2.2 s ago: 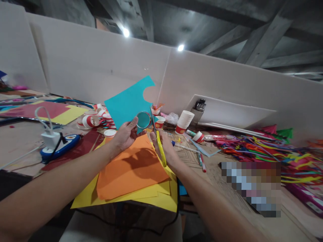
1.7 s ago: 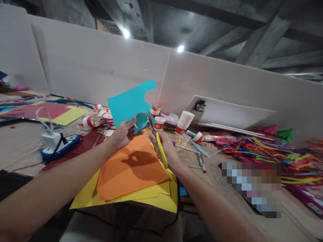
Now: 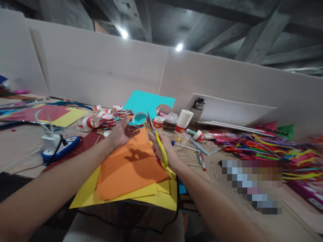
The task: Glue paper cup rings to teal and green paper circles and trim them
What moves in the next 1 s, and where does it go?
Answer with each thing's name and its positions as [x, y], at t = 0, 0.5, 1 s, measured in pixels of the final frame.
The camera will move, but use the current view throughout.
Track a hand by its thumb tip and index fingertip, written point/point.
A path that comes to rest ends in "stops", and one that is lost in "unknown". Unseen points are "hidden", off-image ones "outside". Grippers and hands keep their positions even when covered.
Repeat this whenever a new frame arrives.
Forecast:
left hand: [128, 113]/[136, 118] [138, 121]/[136, 118] [137, 121]/[136, 118]

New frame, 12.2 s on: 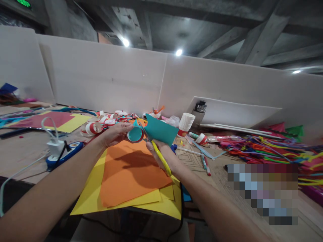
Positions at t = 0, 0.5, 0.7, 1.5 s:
yellow and red handled scissors: [157, 148] [157, 149] [162, 143] [140, 172]
paper cup ring with teal circle: [135, 134] [133, 136] [133, 150] [122, 117]
teal paper sheet: [160, 130] [145, 132] [146, 147] [146, 147]
left hand: [134, 126]/[136, 132] [133, 129]/[134, 132] [135, 141]/[134, 143] [118, 113]/[119, 115]

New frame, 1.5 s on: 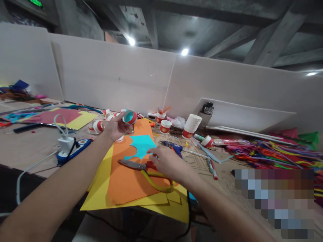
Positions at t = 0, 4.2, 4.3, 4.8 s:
paper cup ring with teal circle: [129, 117] [139, 126] [137, 126] [131, 123]
left hand: [126, 112]/[127, 114] [136, 119]/[138, 120] [135, 119]/[136, 119] [129, 115]/[133, 119]
right hand: [151, 156]/[148, 157] [172, 131]/[170, 130] [157, 140]/[154, 140] [151, 179]/[151, 168]

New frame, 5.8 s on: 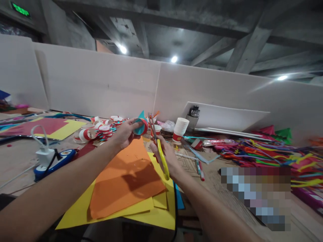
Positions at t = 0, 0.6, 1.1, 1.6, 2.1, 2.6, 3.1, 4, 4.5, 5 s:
paper cup ring with teal circle: [140, 126] [138, 131] [138, 132] [139, 132] [139, 132] [139, 132] [138, 132] [138, 135] stops
left hand: [143, 123]/[142, 123] [142, 128]/[140, 126] [142, 129]/[141, 127] [142, 129]/[141, 127] [143, 130]/[142, 128] [144, 130]/[142, 129] [143, 130]/[142, 129] [143, 133]/[143, 131] [143, 131]/[143, 131] [142, 133]/[143, 132]
right hand: [150, 146]/[150, 139] [147, 147]/[148, 145] [146, 148]/[148, 148] [146, 148]/[149, 150] [146, 147]/[148, 148] [146, 147]/[149, 149] [146, 148]/[150, 150] [147, 148]/[152, 152] stops

